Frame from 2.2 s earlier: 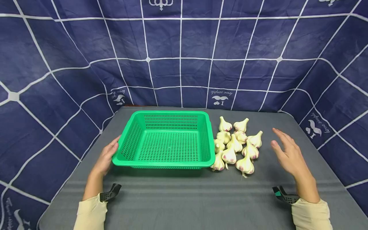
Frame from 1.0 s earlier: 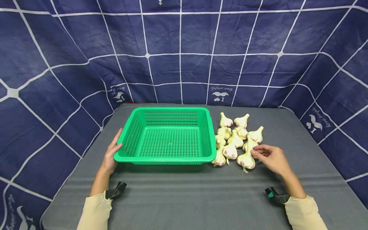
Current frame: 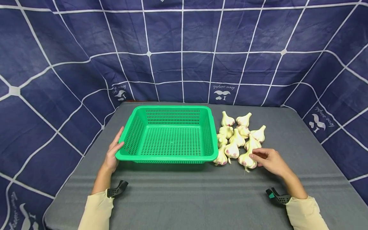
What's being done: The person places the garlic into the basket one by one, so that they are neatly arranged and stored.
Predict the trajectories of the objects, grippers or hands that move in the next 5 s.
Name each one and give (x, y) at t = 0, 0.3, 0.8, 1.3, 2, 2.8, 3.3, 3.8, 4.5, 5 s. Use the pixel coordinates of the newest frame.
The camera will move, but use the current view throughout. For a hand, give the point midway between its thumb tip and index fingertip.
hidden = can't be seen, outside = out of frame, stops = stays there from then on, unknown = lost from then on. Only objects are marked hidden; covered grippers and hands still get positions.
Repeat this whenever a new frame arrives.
white garlic bulb: (247, 160) (247, 161) (249, 160) (253, 155) (252, 142) (236, 126) (221, 117) (208, 114) (187, 111) (175, 110)
right hand: (251, 155) (251, 156) (252, 155) (258, 150) (258, 136) (241, 122) (223, 112) (209, 108) (187, 106) (173, 105)

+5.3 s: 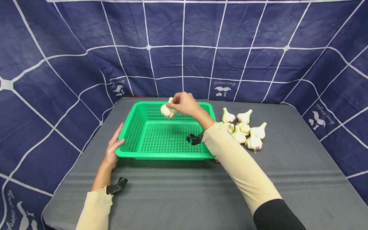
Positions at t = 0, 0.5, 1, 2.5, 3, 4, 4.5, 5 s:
white garlic bulb: (168, 110) (159, 116) (153, 117) (149, 120) stops
right hand: (167, 105) (156, 112) (152, 112) (147, 116) (147, 117) (152, 109) (160, 105) (196, 107)

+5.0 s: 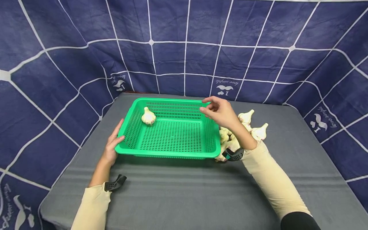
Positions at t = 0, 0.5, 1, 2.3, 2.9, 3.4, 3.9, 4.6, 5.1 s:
white garlic bulb: (233, 145) (233, 145) (233, 145) (233, 145) (233, 147) (234, 146) (237, 141) (247, 131) (244, 127)
right hand: (199, 106) (222, 122) (227, 134) (235, 145) (234, 145) (237, 144) (240, 138) (252, 133) (249, 128)

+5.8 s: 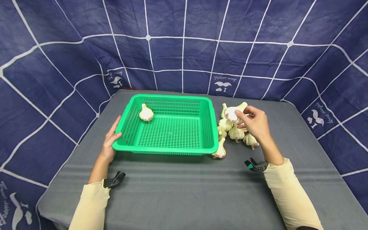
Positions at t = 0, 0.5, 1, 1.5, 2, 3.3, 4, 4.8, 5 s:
white garlic bulb: (233, 114) (223, 108) (211, 102) (199, 97) (187, 92) (159, 106) (161, 112) (159, 115) (160, 115)
right hand: (239, 115) (227, 108) (213, 100) (200, 94) (187, 89) (157, 102) (159, 109) stops

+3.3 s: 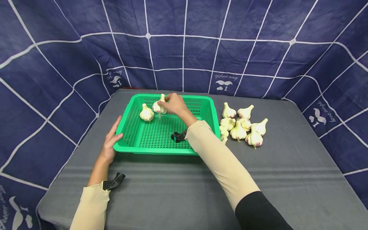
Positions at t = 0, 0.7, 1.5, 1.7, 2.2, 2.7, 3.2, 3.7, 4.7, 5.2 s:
white garlic bulb: (160, 106) (162, 111) (160, 115) stops
right hand: (158, 102) (160, 109) (159, 110) (159, 109) (159, 108) (179, 103) (228, 114) (233, 131) (223, 149) (223, 153)

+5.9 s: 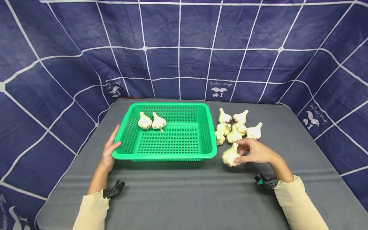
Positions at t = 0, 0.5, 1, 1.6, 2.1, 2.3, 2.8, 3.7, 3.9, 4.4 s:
white garlic bulb: (231, 157) (231, 140) (203, 117) (184, 102) (174, 105) (172, 106) (167, 113) (169, 118) (170, 121) (171, 122)
right hand: (237, 159) (232, 140) (205, 116) (184, 101) (174, 104) (171, 106) (167, 112) (168, 116) (170, 118) (172, 120)

